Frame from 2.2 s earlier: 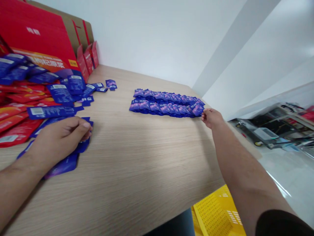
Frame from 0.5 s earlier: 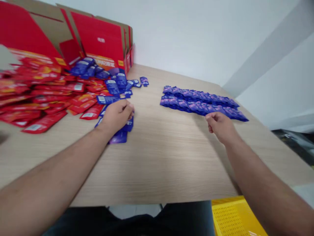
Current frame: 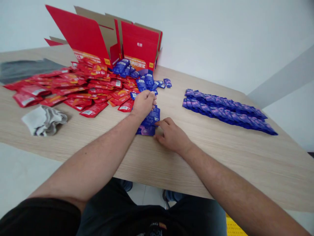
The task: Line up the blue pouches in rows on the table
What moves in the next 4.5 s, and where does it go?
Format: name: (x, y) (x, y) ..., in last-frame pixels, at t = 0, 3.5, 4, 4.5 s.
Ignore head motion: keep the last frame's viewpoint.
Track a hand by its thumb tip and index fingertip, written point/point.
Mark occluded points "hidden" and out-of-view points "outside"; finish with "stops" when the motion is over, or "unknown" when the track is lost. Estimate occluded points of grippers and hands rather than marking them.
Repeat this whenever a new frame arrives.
blue pouch: (153, 117) (260, 122) (261, 123) hidden
right hand: (156, 135)/(154, 125) (259, 123)/(258, 125) (269, 123)/(265, 124) (218, 126)/(218, 123)

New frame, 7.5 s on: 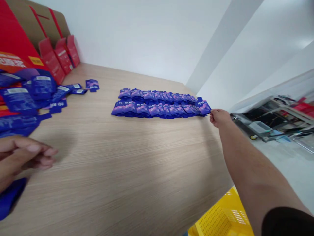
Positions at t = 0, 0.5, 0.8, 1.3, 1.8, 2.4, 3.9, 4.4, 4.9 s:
blue pouch: (203, 108) (197, 112) (199, 112) hidden hidden hidden hidden hidden hidden
blue pouch: (10, 198) (10, 198) (10, 198) (10, 198) (0, 199) (24, 200) hidden (202, 112) hidden
right hand: (209, 112)/(211, 111) (199, 110)/(201, 111) unknown

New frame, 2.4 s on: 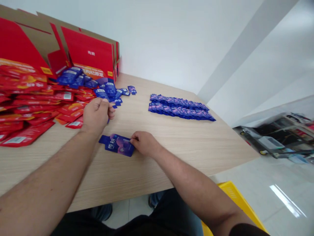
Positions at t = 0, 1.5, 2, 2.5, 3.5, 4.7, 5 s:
blue pouch: (119, 144) hidden (212, 116) hidden hidden hidden hidden
blue pouch: (101, 118) (101, 118) (101, 118) (101, 118) (98, 117) (146, 125) (161, 110)

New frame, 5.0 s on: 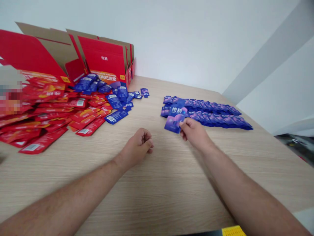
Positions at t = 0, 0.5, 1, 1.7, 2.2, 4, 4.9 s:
blue pouch: (176, 118) (184, 112) (184, 114) hidden hidden hidden hidden
blue pouch: (116, 116) (116, 116) (116, 116) (109, 118) (119, 119) hidden hidden
left hand: (153, 140)/(149, 138) (153, 141)/(151, 138) (153, 142)/(152, 138) (126, 123)/(127, 117) (123, 126)/(119, 120) (155, 145)/(155, 143) (140, 132)/(141, 132)
right hand: (179, 122)/(181, 129) (185, 110)/(185, 112) (185, 112)/(188, 113) (167, 147)/(168, 148) (167, 146)/(167, 147) unknown

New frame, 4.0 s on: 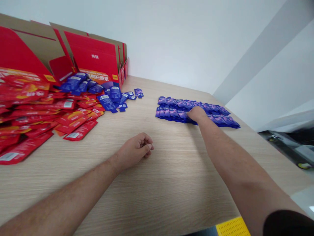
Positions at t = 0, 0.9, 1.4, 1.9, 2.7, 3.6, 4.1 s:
blue pouch: (122, 106) (122, 106) (122, 106) (122, 106) hidden (152, 132) (162, 138)
blue pouch: (107, 103) (107, 103) (107, 103) (107, 103) (127, 132) (108, 156) (108, 156)
left hand: (151, 147)/(151, 145) (135, 134)/(136, 134) (131, 123)/(127, 115) (136, 121)/(126, 117) (134, 115)/(126, 113) (151, 157)/(154, 151) (144, 155)/(148, 151)

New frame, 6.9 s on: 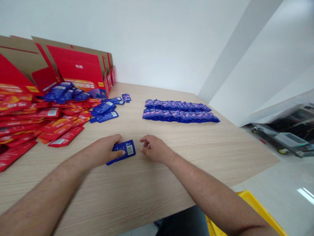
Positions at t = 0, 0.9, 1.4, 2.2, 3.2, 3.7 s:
blue pouch: (122, 151) (136, 159) (138, 158) (146, 141) (187, 113) (183, 116)
left hand: (123, 152)/(120, 149) (135, 152)/(136, 153) (134, 149)/(136, 150) (133, 145)/(136, 147) (131, 146)/(132, 148) (131, 147)/(134, 148)
right hand: (141, 149)/(140, 142) (141, 147)/(142, 149) (140, 147)/(143, 150) (147, 139)/(152, 141) (187, 113)/(187, 115) (186, 112)/(186, 114)

